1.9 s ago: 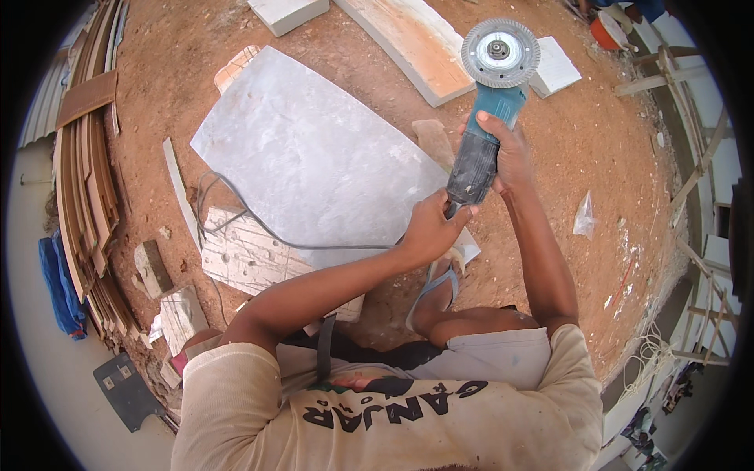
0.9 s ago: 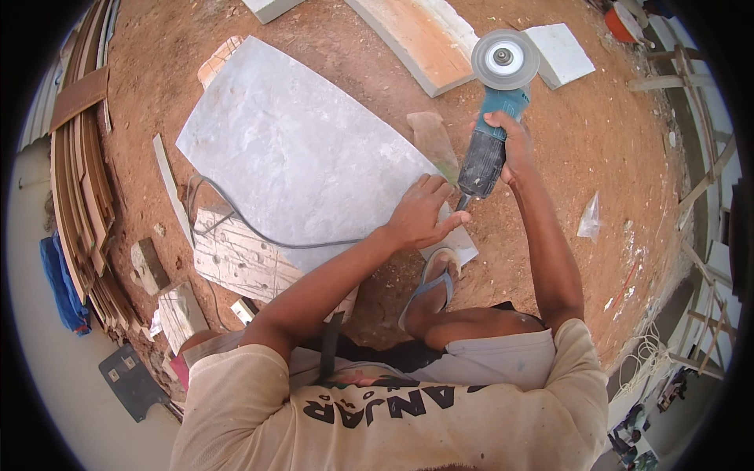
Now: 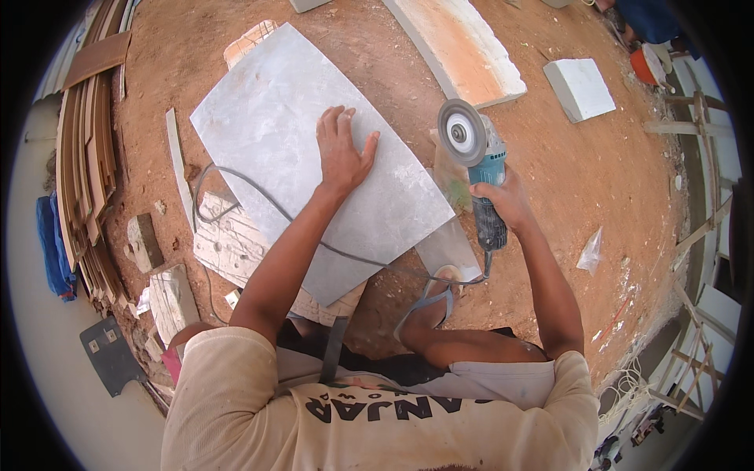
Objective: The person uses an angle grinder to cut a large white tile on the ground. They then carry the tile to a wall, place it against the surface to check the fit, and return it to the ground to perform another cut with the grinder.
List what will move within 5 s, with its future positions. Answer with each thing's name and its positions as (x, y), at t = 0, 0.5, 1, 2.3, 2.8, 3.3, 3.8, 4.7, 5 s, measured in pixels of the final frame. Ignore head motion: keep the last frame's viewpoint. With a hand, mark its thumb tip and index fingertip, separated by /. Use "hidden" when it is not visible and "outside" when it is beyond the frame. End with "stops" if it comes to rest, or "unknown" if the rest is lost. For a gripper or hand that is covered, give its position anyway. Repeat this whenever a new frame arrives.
teal angle grinder: (484, 168) (478, 172) (472, 176) (470, 170) (470, 169) (468, 169) stops
left hand: (375, 135)/(352, 111) (229, 114)/(203, 132) (239, 104)/(206, 123) stops
right hand: (475, 188)/(480, 168) (469, 192)/(475, 169) (463, 194)/(470, 165) (464, 190)/(469, 159) stops

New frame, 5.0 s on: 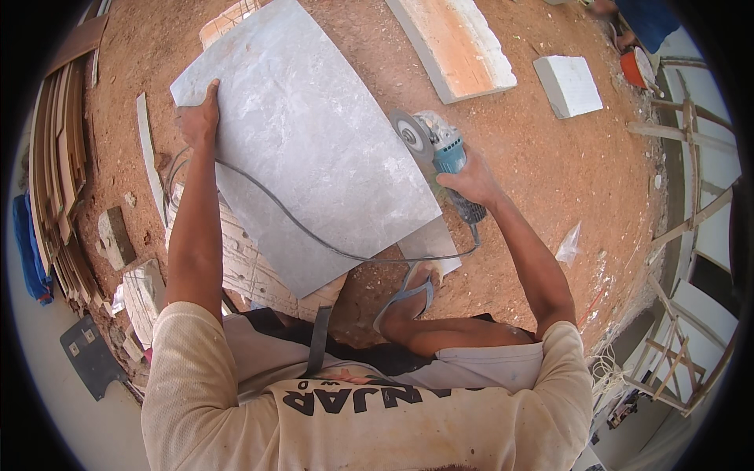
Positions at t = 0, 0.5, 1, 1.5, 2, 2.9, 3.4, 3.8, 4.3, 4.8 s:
teal angle grinder: (448, 159) (446, 155) (445, 154) (442, 150) (441, 147) (438, 144) (435, 142) (435, 139) (432, 135) (431, 132)
right hand: (442, 179)/(447, 148) (439, 177)/(446, 147) (437, 174)/(444, 145) (435, 172)/(443, 143) (434, 168)/(442, 142) (430, 164)/(438, 137) (429, 162)/(436, 135) (427, 160)/(436, 133) (425, 155)/(431, 129) (423, 153)/(430, 128)

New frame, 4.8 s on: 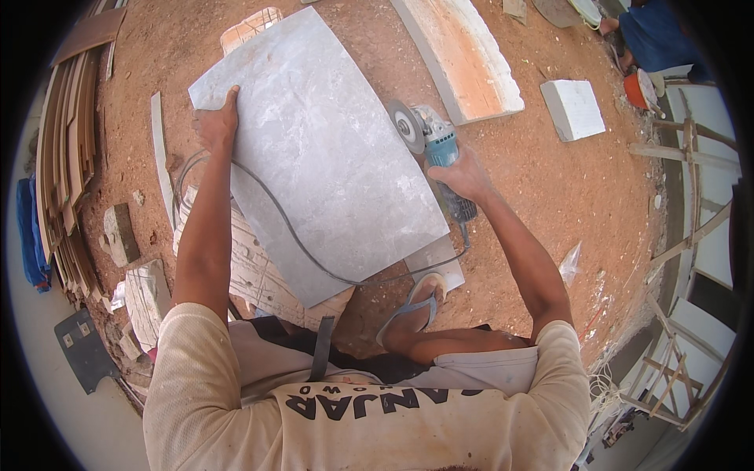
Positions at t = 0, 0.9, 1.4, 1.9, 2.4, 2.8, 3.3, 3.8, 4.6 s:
teal angle grinder: (441, 152) (439, 148) (437, 145) (434, 139) (433, 137) (431, 135) (430, 134) (428, 129) (424, 120)
right hand: (433, 172)/(440, 148) (431, 169)/(438, 144) (429, 166)/(436, 141) (426, 159)/(432, 138) (424, 158)/(433, 138) (424, 157)/(433, 132) (422, 153)/(433, 130) (421, 150)/(433, 129) (417, 141)/(426, 121)

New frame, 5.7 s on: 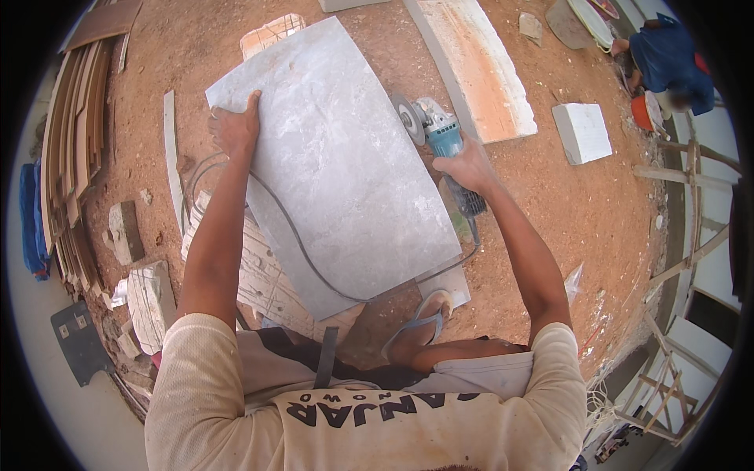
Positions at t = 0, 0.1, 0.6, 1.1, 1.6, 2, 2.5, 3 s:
teal angle grinder: (445, 142) (443, 141) (439, 131) (435, 123) (433, 119) (431, 116) (429, 113) (425, 109)
right hand: (439, 163)/(447, 143) (438, 161)/(447, 141) (432, 150)/(440, 132) (428, 143)/(439, 130) (426, 139)/(436, 127) (424, 137)/(435, 124) (422, 133)/(434, 122) (419, 131)/(431, 127)

